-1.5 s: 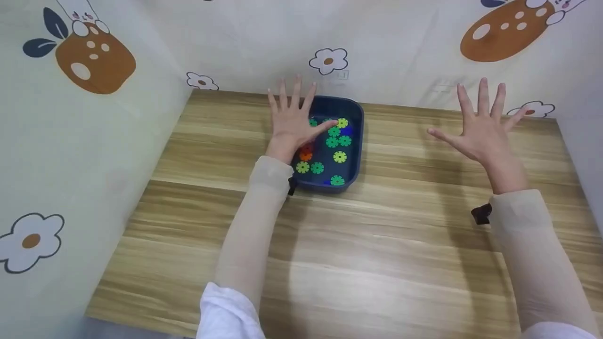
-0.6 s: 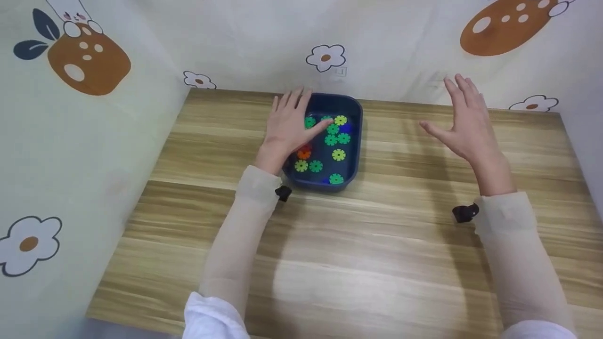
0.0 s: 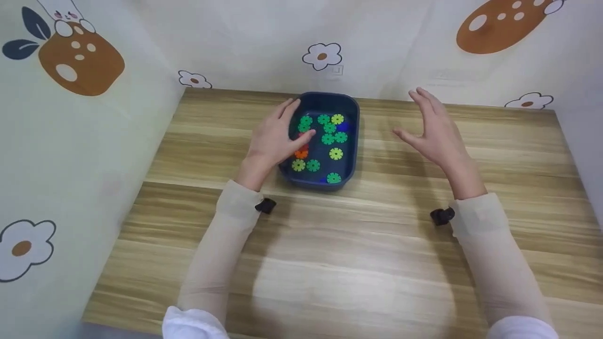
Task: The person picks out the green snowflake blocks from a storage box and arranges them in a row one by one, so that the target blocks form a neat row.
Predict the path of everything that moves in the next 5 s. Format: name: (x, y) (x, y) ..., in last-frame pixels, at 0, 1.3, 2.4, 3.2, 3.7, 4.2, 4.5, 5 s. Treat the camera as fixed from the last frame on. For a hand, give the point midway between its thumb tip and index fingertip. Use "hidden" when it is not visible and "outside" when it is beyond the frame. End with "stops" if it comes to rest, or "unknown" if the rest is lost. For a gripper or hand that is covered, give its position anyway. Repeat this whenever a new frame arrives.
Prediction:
left hand: (303, 119) (291, 163) stops
right hand: (400, 114) (372, 129) (313, 156) (313, 170) (312, 172) (309, 172) (307, 169) (308, 163)

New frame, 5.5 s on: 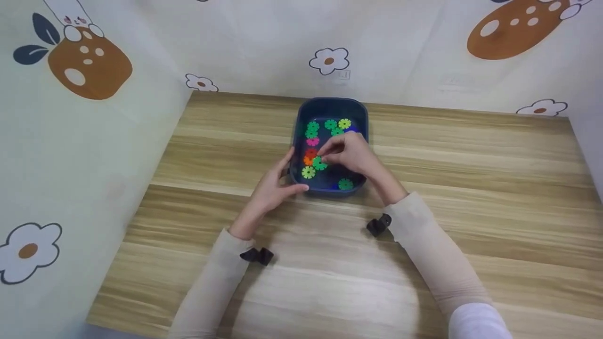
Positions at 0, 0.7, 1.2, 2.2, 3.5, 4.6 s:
green snowflake block: (319, 163) (332, 145) (346, 134) (377, 123) (388, 135) (386, 136)
right hand: (316, 160) (331, 143) (347, 131) (379, 122) (390, 133) (393, 127)

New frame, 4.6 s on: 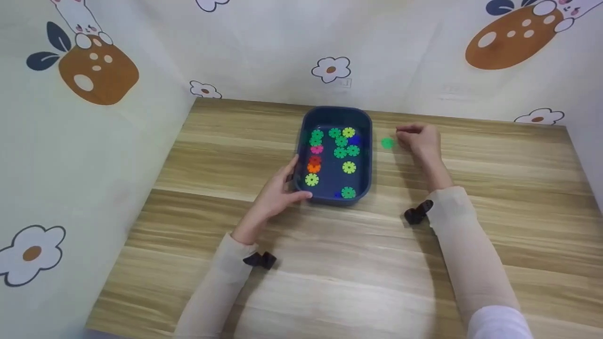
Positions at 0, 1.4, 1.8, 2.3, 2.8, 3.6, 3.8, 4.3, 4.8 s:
green snowflake block: (318, 135) (318, 135) (318, 135) (318, 135) (318, 135) (315, 136) (313, 146) (315, 156) (316, 155)
right hand: (394, 134) (364, 117) (354, 119) (342, 122) (328, 127) (313, 139) (311, 146) (313, 158) (314, 156)

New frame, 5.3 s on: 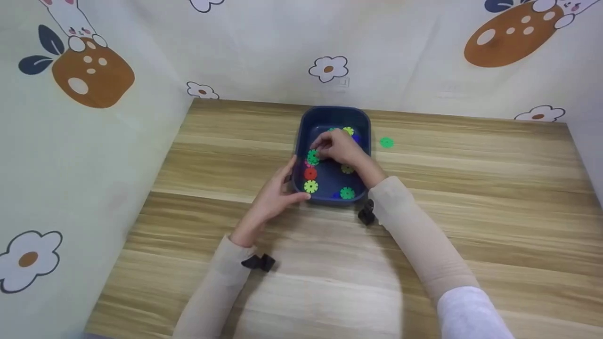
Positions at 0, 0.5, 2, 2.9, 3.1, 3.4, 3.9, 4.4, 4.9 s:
green snowflake block: (312, 155) (312, 152) (328, 138) (378, 123) (386, 124) (393, 128) (398, 138) (399, 142) (400, 144)
right hand: (311, 153) (310, 151) (325, 135) (378, 121) (386, 123) (394, 128) (400, 137) (402, 140) (403, 132)

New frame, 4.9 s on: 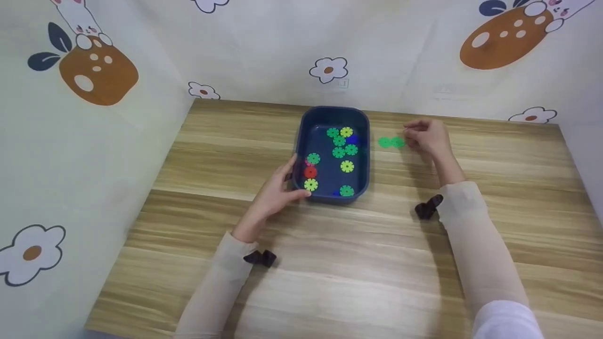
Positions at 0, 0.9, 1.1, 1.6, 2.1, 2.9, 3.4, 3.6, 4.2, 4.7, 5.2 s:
right hand: (401, 132) (376, 122) (368, 122) (346, 126) (323, 134) (311, 156) (311, 160) (312, 159) (311, 157) (311, 153) (315, 149)

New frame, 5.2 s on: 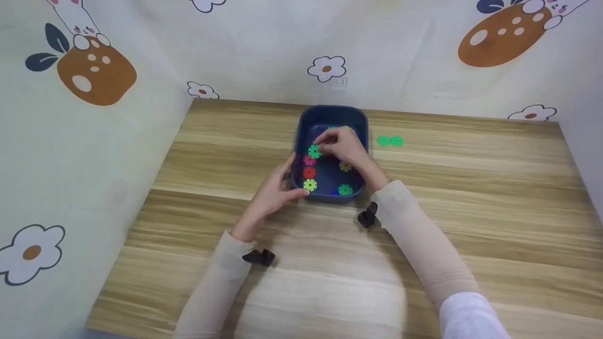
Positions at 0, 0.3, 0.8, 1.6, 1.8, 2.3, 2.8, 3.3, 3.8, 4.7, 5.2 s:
green snowflake block: (315, 151) (318, 147) (327, 140) (363, 126) (372, 124) (393, 127) (406, 133) (410, 138) stops
right hand: (313, 148) (316, 145) (326, 137) (364, 123) (374, 123) (394, 127) (407, 132) stops

